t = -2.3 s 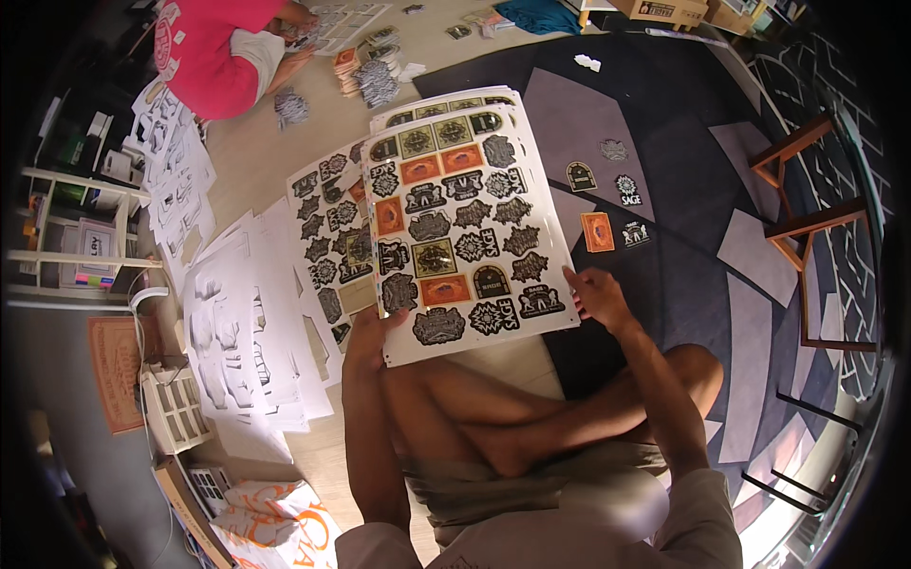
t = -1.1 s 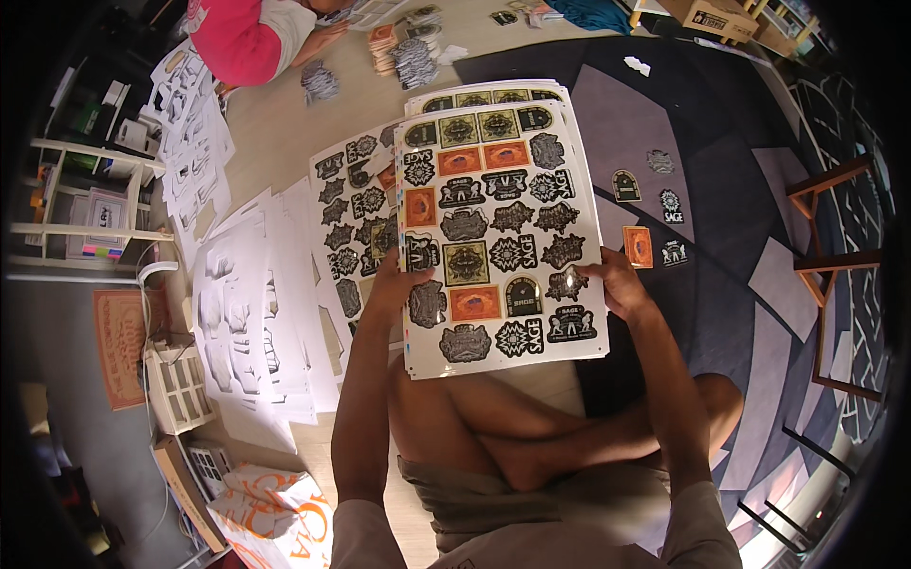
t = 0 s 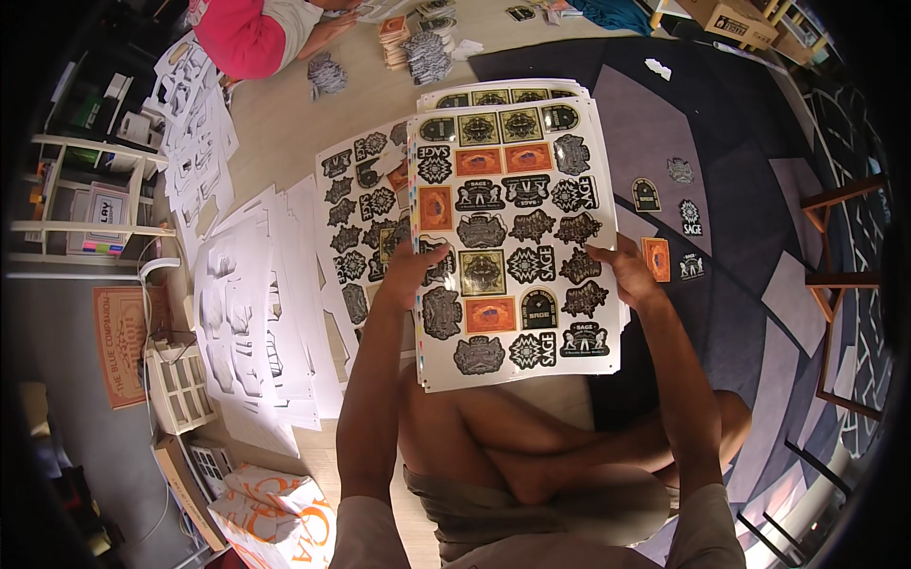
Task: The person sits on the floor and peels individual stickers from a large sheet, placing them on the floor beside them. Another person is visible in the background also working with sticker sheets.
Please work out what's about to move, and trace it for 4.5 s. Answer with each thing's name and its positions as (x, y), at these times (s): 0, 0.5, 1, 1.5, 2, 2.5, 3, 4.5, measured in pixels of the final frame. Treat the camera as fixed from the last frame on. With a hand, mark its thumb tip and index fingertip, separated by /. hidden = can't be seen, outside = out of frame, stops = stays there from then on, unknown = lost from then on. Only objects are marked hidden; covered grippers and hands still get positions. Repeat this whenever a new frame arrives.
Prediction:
large printed sticker sheets: (514, 242) (514, 224) (506, 200) (502, 190) (498, 184) (502, 197) (497, 207) (506, 213)
left hand: (445, 248)/(443, 232) (444, 232)/(436, 212) (426, 218)/(419, 194) (417, 213)/(411, 192) (411, 214)/(406, 192) (401, 232)/(396, 210) (400, 249)/(391, 222) (413, 254)/(404, 227)
right hand: (589, 248)/(584, 232) (597, 240)/(598, 217) (612, 227)/(612, 203) (615, 219)/(615, 200) (612, 218)/(610, 203) (621, 227)/(620, 213) (620, 240)/(619, 225) (608, 260)/(619, 218)

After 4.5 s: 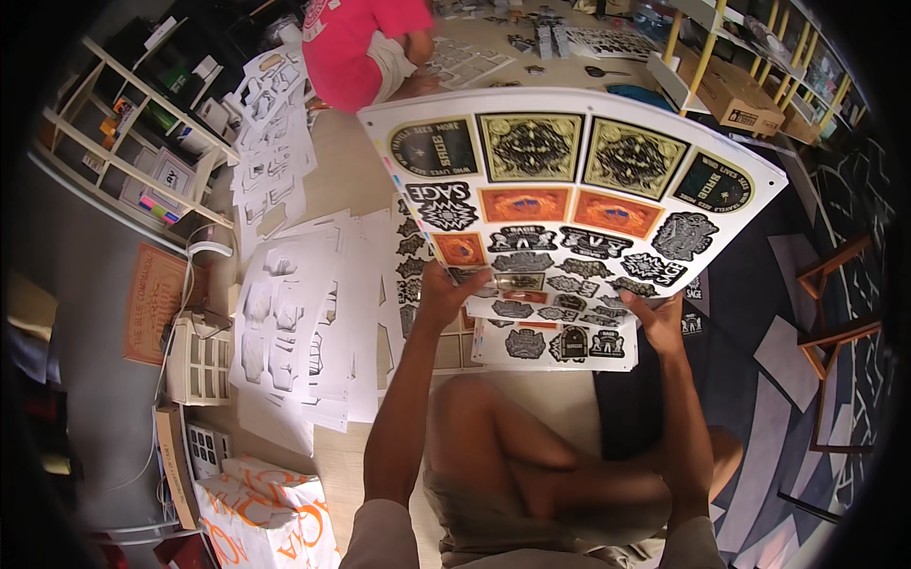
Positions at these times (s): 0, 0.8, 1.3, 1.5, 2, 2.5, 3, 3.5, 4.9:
large printed sticker sheets: (555, 256) (558, 277) (550, 271) (548, 270) (545, 270) stops
orange rectangular sticker: hidden hidden (499, 381) (499, 381) (607, 403) (656, 367) (673, 330) (660, 360) (660, 360)
left hand: (485, 276)/(480, 256) (510, 266)/(501, 255) (505, 279)/(498, 266) (501, 279)/(496, 266) (495, 277)/(492, 265) (488, 286)/(486, 273) (490, 305)/(483, 283) stops
right hand: (623, 299)/(633, 269) (615, 269)/(613, 257) (577, 336)/(579, 334) (509, 390)/(508, 398) (608, 411)/(609, 411) (661, 372)/(661, 362) (678, 333)/(682, 322) (660, 351)/(678, 355) (660, 365)/(674, 356)

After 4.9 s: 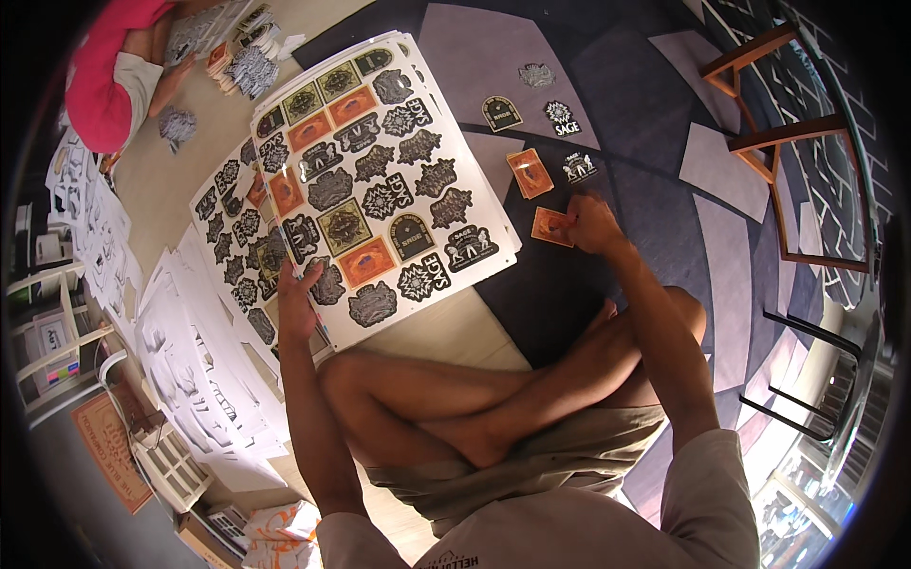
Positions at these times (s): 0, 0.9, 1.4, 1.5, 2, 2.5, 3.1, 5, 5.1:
large printed sticker sheets: (363, 196) (363, 195) (364, 191) (363, 193) (363, 191) (378, 210) (380, 212) (379, 204) (378, 204)
orange rectangular sticker: (554, 226) (528, 173) (543, 195) (549, 181) (525, 176) stops
orange rectangular sticker: (530, 174) (530, 174) (543, 198) (549, 184) (525, 176) stops
grey ornate sticker: hidden hidden hidden hidden (332, 278) (355, 300) (361, 304) (357, 290) (356, 290)
orange rectangular sticker: hidden hidden hidden hidden (373, 258) (398, 276) (405, 279) (396, 263) (395, 263)
grey ornate sticker: hidden hidden hidden hidden (381, 299) (412, 319) (419, 319) hidden hidden
black SAGE figures sticker: hidden hidden hidden hidden (476, 243) (496, 255) (505, 250) (493, 250) (492, 250)
olive green square sticker: hidden hidden hidden hidden (349, 222) (368, 245) (374, 249) (370, 236) (370, 236)
left hand: (320, 265)/(309, 244) (323, 265)/(312, 244) (320, 259)/(315, 245) (323, 260)/(317, 246) (326, 265)/(319, 246) (355, 291)/(340, 268) (384, 318)/(366, 296) (352, 283)/(360, 274) (353, 283)/(360, 274)
right hand: (560, 228)/(574, 209) (533, 178)/(524, 150) (547, 188)/(547, 174) (557, 176)/(557, 171) (510, 223)/(538, 218) (459, 311)/(454, 311) (431, 314)/(428, 293) (398, 292)/(390, 279) (398, 291)/(389, 280)

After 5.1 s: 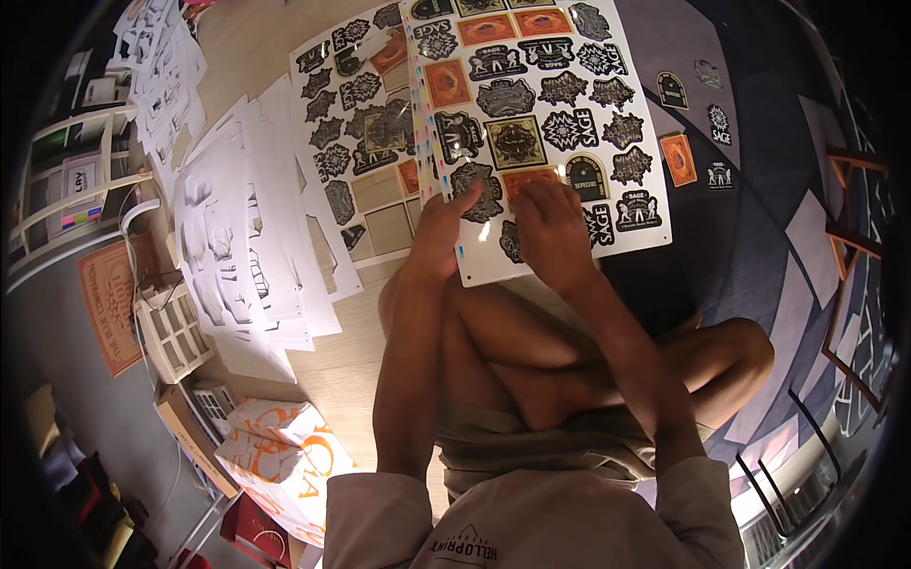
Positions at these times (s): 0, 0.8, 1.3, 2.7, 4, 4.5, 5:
grey ornate sticker: (477, 192) (478, 183) (475, 182) (687, 209) (707, 71) stops
orange rectangular sticker: (531, 181) (529, 177) hidden (514, 185) (515, 196) (549, 177) (666, 165)
left hand: (478, 183)/(485, 177) (481, 180)/(486, 175) (462, 171)/(480, 175) (477, 196)/(464, 178) (493, 197)/(468, 182) (497, 192)/(473, 178) (491, 186)/(468, 173)
right hand: (525, 210)/(522, 196) (526, 207)/(523, 191) (491, 196)/(502, 178) (699, 217)/(698, 207) (695, 76)/(705, 70) (573, 175)/(577, 177) (678, 188)/(677, 177)

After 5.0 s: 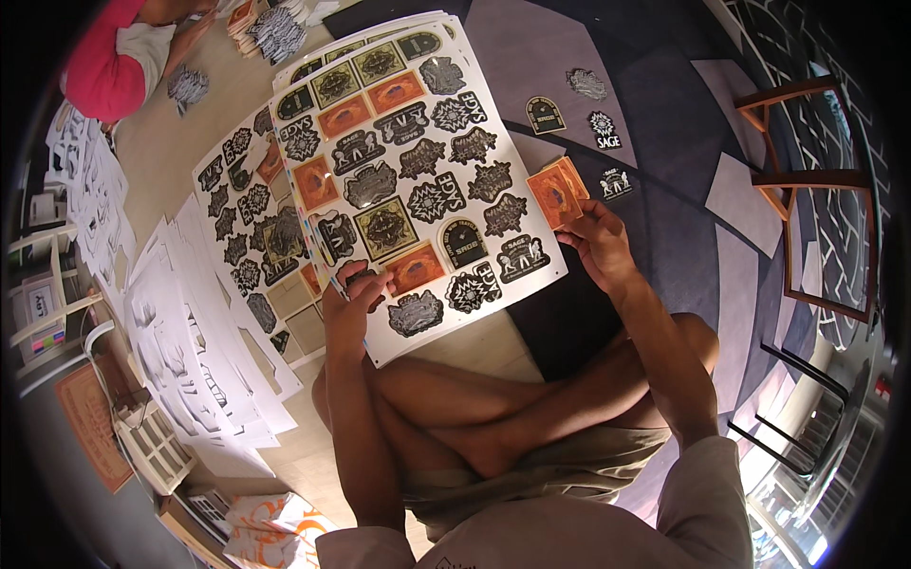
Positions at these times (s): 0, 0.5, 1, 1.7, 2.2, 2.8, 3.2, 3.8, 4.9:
orange rectangular sticker: (555, 196) (612, 179) (588, 184) (564, 187) stops
grey ornate sticker: (416, 313) (416, 312) (416, 313) (428, 310) (473, 322) (524, 335) (577, 282) stops
black SAGE figures sticker: (522, 257) (521, 257) (522, 257) (526, 258) (529, 259) (523, 261) (520, 263) (517, 264) (596, 287)
left hand: (383, 276)/(364, 266) (383, 273)/(366, 267) (384, 273)/(367, 266) (361, 277)/(358, 263) (341, 287)/(372, 267) (335, 285)/(358, 270) (503, 277)/(479, 253) (516, 272)/(502, 250) (513, 329)/(523, 304)
right hand: (571, 217)/(570, 205) (622, 177)/(627, 156) (602, 182)/(599, 172) (476, 308)/(468, 263) (459, 355)/(464, 333) (532, 341)/(539, 340) (587, 280)/(596, 267) (532, 261)/(537, 249) (547, 195)/(518, 202)

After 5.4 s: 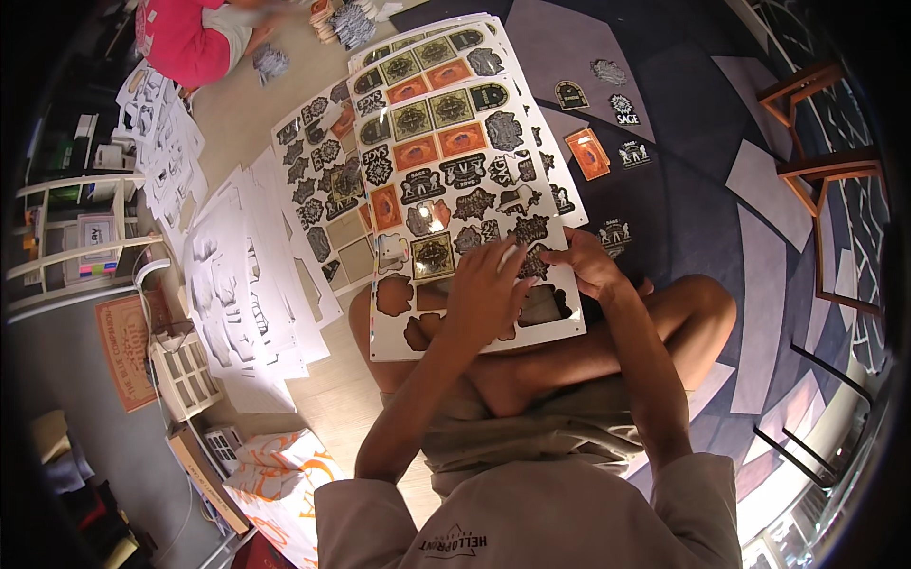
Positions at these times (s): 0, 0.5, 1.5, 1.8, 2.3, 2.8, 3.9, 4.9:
dark star-shaped sticker: (531, 232) (529, 242) (519, 237) (532, 246) (616, 220) stops
olive green square sticker: (433, 257) (431, 258) (433, 256) (434, 256) (434, 256) (436, 256) (620, 194) (635, 212)
orange rectangular sticker: (386, 208) (386, 207) (387, 203) (387, 205) (387, 205) (386, 201) (384, 222) (367, 237)
left hand: (535, 285)/(526, 255) (532, 270)/(523, 254) (525, 245)/(514, 242) (544, 267)/(521, 231) (419, 253)/(378, 239) (384, 246)/(394, 245) (378, 248)/(366, 226) (359, 245)/(354, 241)
right hand: (540, 254)/(532, 237) (538, 228)/(531, 225) (555, 220)/(558, 223) (553, 243)/(551, 236) (632, 210)/(637, 202) (454, 275)/(453, 241) (626, 189)/(625, 173) (472, 230)/(494, 199)

